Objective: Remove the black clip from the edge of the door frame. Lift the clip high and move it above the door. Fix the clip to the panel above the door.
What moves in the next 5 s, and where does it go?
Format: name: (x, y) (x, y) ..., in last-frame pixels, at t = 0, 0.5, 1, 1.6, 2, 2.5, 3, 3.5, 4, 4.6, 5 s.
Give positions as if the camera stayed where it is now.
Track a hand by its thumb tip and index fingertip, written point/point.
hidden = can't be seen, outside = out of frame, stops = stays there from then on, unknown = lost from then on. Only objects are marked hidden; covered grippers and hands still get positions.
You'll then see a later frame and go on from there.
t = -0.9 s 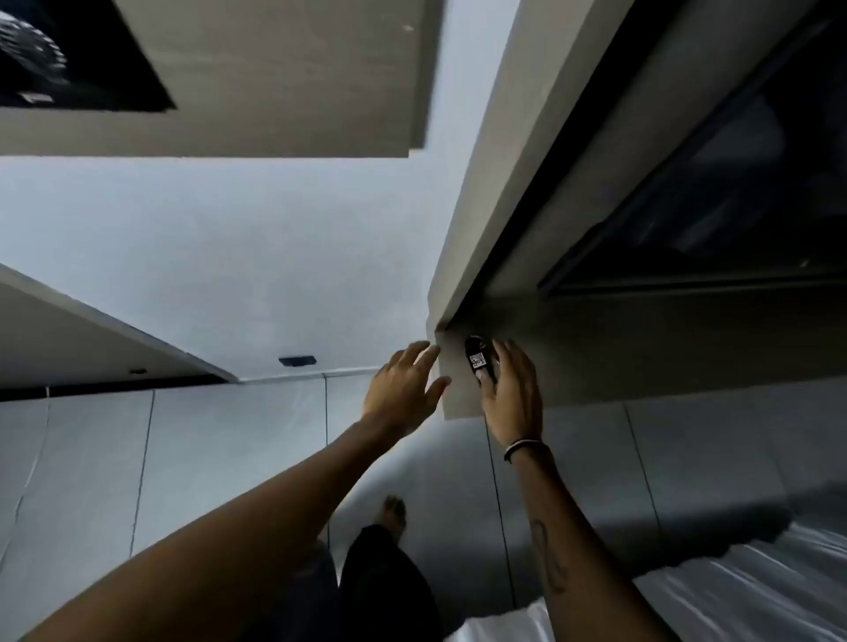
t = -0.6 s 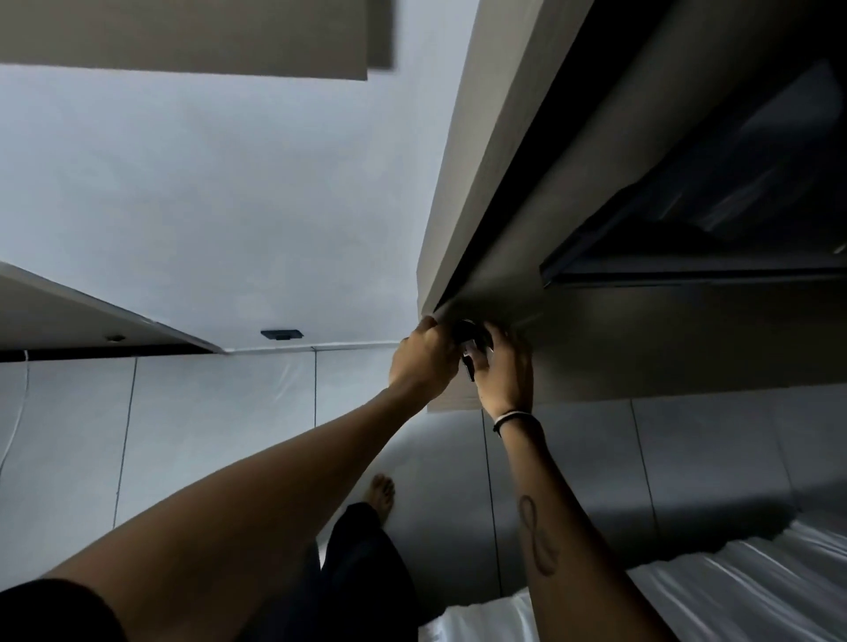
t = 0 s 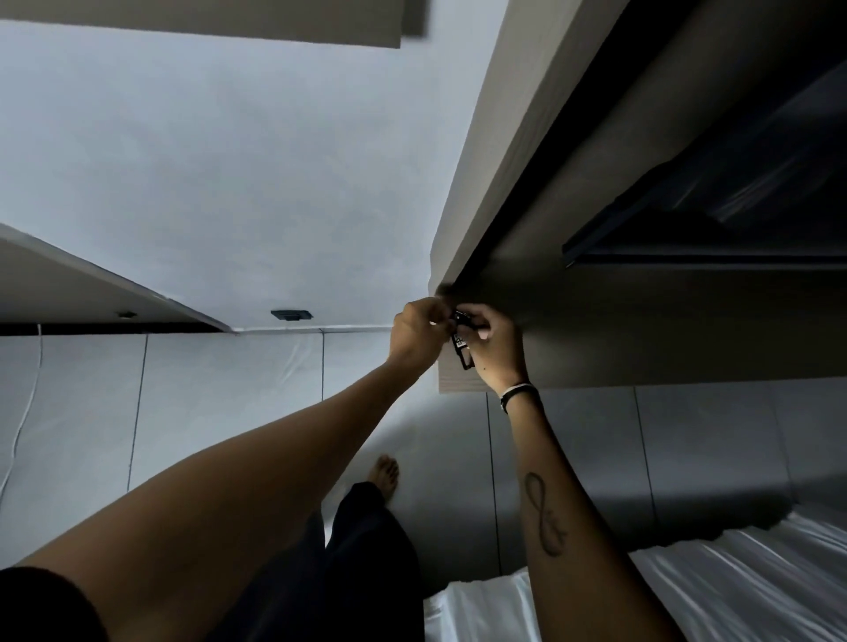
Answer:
black key fob clip with QR label: (461, 338) (307, 293) outside hidden hidden hidden hidden hidden hidden hidden outside
left hand: (446, 327)/(447, 324) (283, 271)/(283, 267) outside unknown
right hand: (463, 331)/(460, 315) (310, 276)/(321, 261) outside unknown

